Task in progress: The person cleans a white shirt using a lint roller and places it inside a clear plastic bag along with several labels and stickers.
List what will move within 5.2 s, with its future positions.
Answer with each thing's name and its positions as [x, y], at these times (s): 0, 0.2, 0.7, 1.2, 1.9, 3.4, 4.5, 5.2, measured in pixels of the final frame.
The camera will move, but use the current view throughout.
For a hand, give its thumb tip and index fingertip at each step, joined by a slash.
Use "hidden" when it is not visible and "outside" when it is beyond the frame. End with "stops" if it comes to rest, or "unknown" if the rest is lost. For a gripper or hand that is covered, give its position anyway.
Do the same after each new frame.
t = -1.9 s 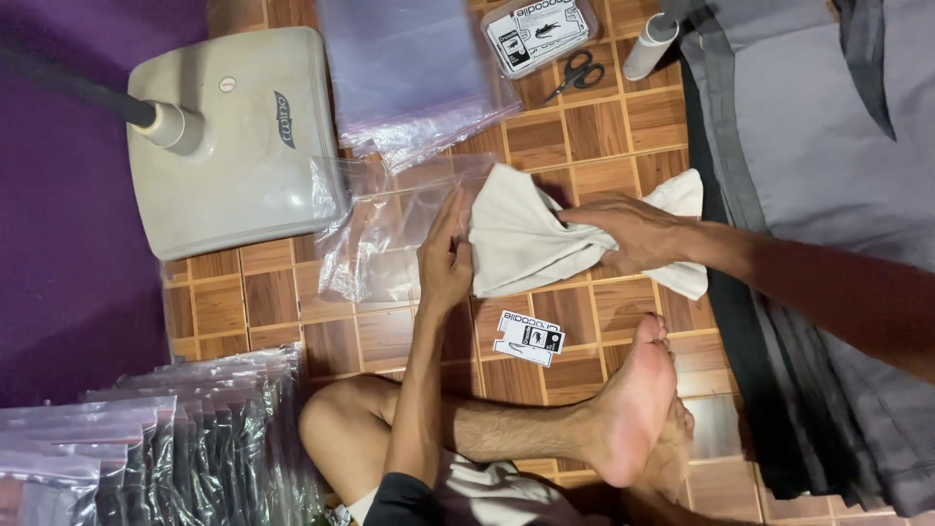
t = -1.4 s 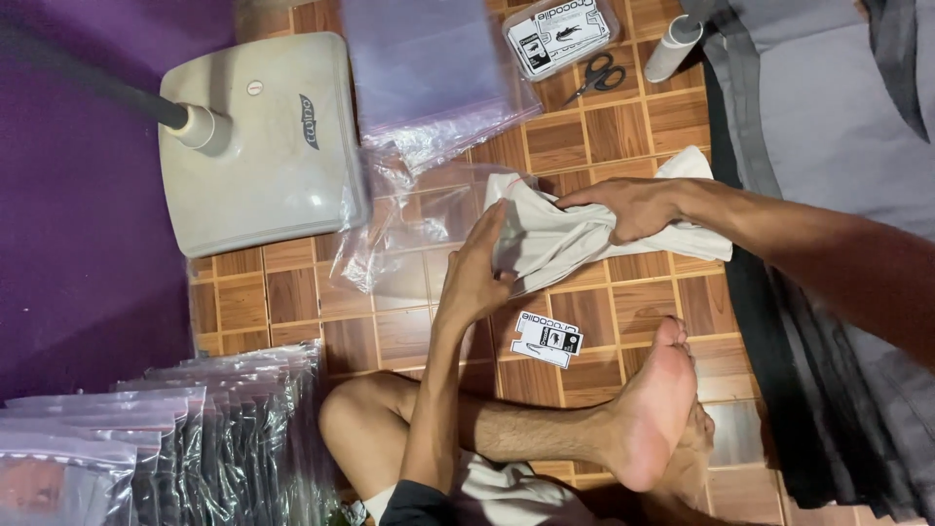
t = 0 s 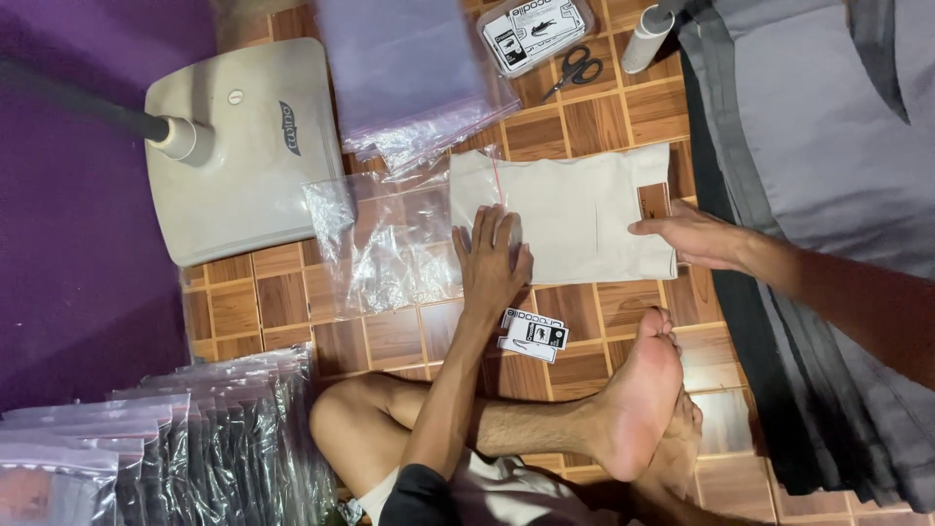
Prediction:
folded off-white garment: [562, 215] [562, 213] [538, 226] [541, 203] [511, 190] [473, 219] [457, 220] [457, 220]
clear plastic zip bag: [406, 237] [404, 239] [354, 246] [376, 192] [456, 170] [478, 222] [463, 232] [485, 216]
bunch of black-and-white labels: [533, 335] [533, 335] [533, 335] [533, 335] [533, 335] [533, 335] [500, 342] [681, 188]
left hand: [526, 249]/[513, 216] [516, 238]/[500, 210] [443, 224]/[440, 215] [448, 232]/[428, 234] [486, 255]/[479, 258] [492, 272]/[469, 248] [487, 269]/[478, 256] [568, 217]/[559, 222]
right hand: [622, 227]/[643, 222] [630, 225]/[628, 221] [622, 240]/[610, 227] [615, 232]/[617, 203] [585, 251]/[578, 242] [541, 223]/[553, 215] [517, 354]/[522, 312] [661, 201]/[654, 212]

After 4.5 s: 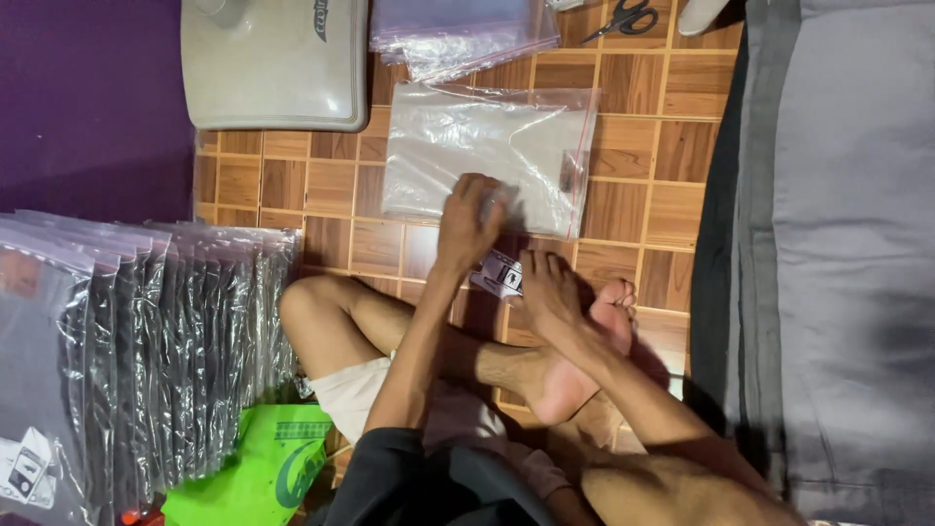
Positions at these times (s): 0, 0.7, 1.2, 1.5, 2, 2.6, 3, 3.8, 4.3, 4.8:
folded off-white garment: [488, 158] [488, 158] [488, 158] [488, 158] [488, 158] [526, 164] [625, 169] [703, 185] [684, 202] [688, 252]
clear plastic zip bag: [491, 158] [515, 144] [508, 153] [507, 144] [518, 145] [540, 160] [644, 173] [752, 196] [732, 210] [738, 261]
bunch of black-and-white labels: [501, 273] [718, 150] [547, 177] [550, 173] [550, 173] [531, 201] [618, 186] hidden hidden hidden
left hand: [506, 201]/[500, 186] [597, 164]/[587, 167] [595, 172]/[588, 177] [609, 179]/[597, 181] [587, 238]/[574, 218] [502, 281]/[487, 255] [552, 245]/[537, 232] [611, 177]/[620, 136] [606, 200]/[635, 178] [605, 243]/[626, 173]
right hand: [515, 295]/[530, 256] [697, 170]/[688, 180] [575, 194]/[566, 190] [595, 145]/[576, 133] [630, 156]/[641, 113] [621, 256]/[602, 230] [709, 234]/[713, 208] outside/[926, 177] [927, 209]/[905, 176] [855, 251]/[855, 229]

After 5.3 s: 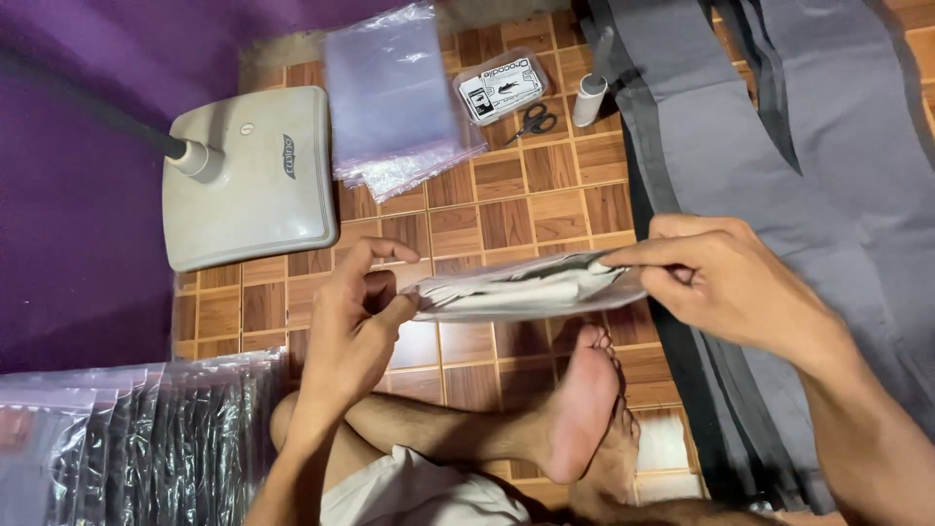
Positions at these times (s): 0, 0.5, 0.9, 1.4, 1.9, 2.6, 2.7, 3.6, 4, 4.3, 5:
folded off-white garment: [529, 288] [521, 288] [533, 287] [514, 288] [510, 306] [504, 306] [516, 304] [525, 281] [512, 291] [512, 299] [516, 302]
clear plastic zip bag: [529, 288] [524, 288] [534, 286] [514, 288] [510, 306] [506, 305] [515, 300] [526, 276] [512, 288] [512, 296] [516, 298]
left hand: [411, 302]/[411, 255] [398, 307]/[418, 289] [432, 287]/[436, 283] [436, 276]/[443, 267] [430, 297]/[450, 293] [398, 282]/[411, 274] [401, 295]/[415, 303] [433, 283]/[436, 265] [447, 268]/[440, 259] [441, 265]/[419, 260] [446, 261]/[433, 254]
right hand: [656, 274]/[607, 265] [656, 277]/[622, 263] [619, 280]/[609, 261] [492, 295]/[469, 282] [484, 295]/[482, 297] [599, 316]/[590, 311] [627, 318]/[617, 300] [624, 217]/[629, 234] [505, 291]/[489, 236] [497, 274]/[507, 277] [511, 269]/[504, 267]

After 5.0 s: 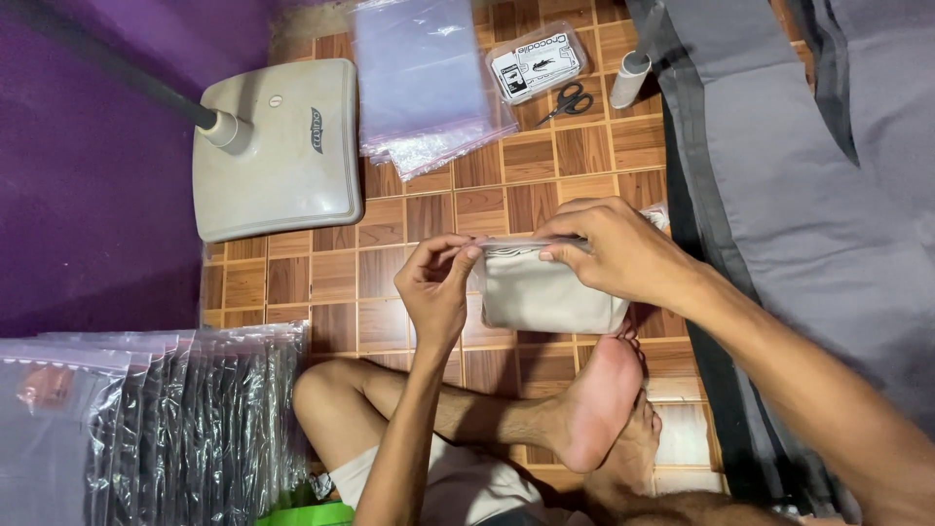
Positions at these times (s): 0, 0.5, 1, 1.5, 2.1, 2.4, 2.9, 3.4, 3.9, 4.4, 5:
left hand: [482, 243]/[468, 235] [471, 246]/[473, 226] [481, 251]/[479, 245] [477, 250]/[479, 248] [476, 245]/[481, 241] [480, 244]/[486, 243] [482, 254]/[485, 264] stops
right hand: [549, 254]/[541, 252] [528, 243]/[530, 240] [524, 249]/[518, 236] [529, 241]/[531, 243] [538, 246]/[528, 245] [534, 250]/[532, 248] [513, 267]/[512, 261] [514, 253]/[517, 260] [511, 264]/[508, 264] [513, 250]/[507, 258] [509, 257]/[516, 258]

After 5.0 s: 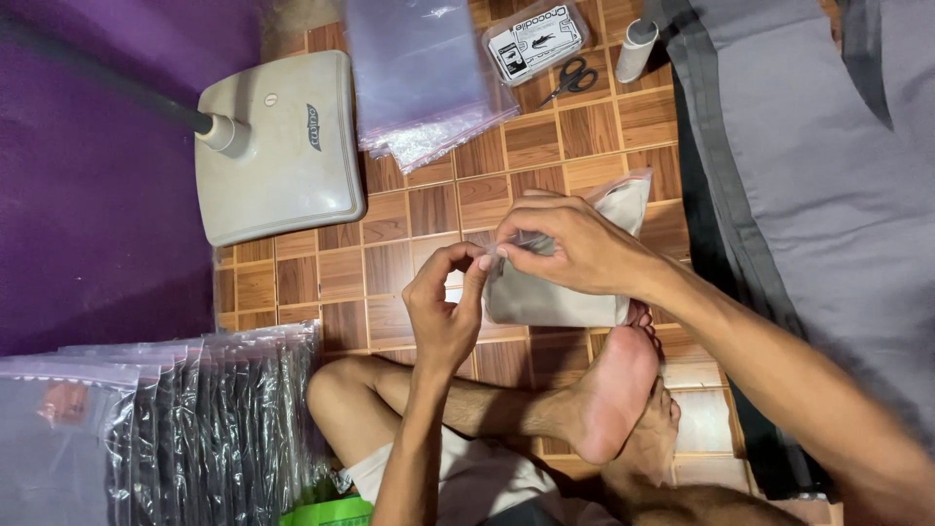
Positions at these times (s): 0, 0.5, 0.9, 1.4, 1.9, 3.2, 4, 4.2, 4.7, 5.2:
folded off-white garment: [560, 292] [563, 293] [561, 295] [560, 293] [563, 299] [563, 286] [563, 274] [567, 268] [565, 269] [566, 275]
clear plastic zip bag: [560, 291] [562, 292] [561, 293] [560, 291] [563, 297] [560, 280] [560, 268] [564, 263] [562, 264] [562, 271]
left hand: [489, 252]/[485, 254] [490, 255]/[491, 255] [494, 260]/[495, 266] [492, 260]/[491, 259] [501, 266]/[506, 261] [494, 284]/[494, 286] [546, 262]/[529, 229] [532, 253]/[514, 258] [523, 246]/[516, 252] [527, 271]/[524, 261]
right hand: [506, 252]/[514, 253] [521, 254]/[527, 253] [519, 255]/[522, 251] [530, 254]/[535, 253] [521, 264]/[526, 254] [563, 233]/[576, 230] [598, 224]/[599, 231] [605, 223]/[585, 222] [589, 229]/[592, 233] [590, 228]/[603, 233]

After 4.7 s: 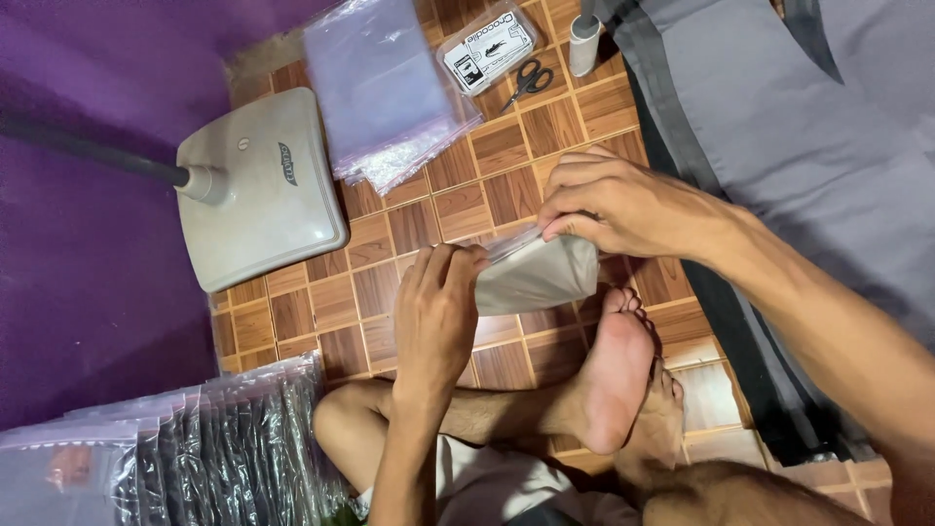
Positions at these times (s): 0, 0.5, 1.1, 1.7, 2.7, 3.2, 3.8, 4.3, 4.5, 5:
folded off-white garment: [535, 272] [537, 278] [537, 273] [536, 277] [552, 257] [527, 250] [502, 229] [507, 235] stops
clear plastic zip bag: [532, 267] [534, 273] [534, 269] [533, 276] [549, 254] [527, 247] [502, 226] [511, 232] stops
bunch of black-and-white labels: hidden hidden hidden hidden hidden hidden [441, 246] [461, 269] stops
left hand: [484, 257]/[481, 263] [496, 280]/[492, 270] [495, 273]/[504, 254] [480, 260]/[499, 253] [520, 291]/[523, 275] [579, 309]/[589, 296] [476, 265]/[468, 229] [454, 261]/[426, 237] [455, 262]/[424, 239] [446, 256]/[422, 236]
right hand: [551, 230]/[555, 233] [552, 229]/[566, 231] [542, 229]/[553, 228] [511, 246]/[521, 237] [588, 207]/[576, 182] [507, 267]/[529, 236] [558, 215]/[554, 162] [507, 257]/[500, 205] stops

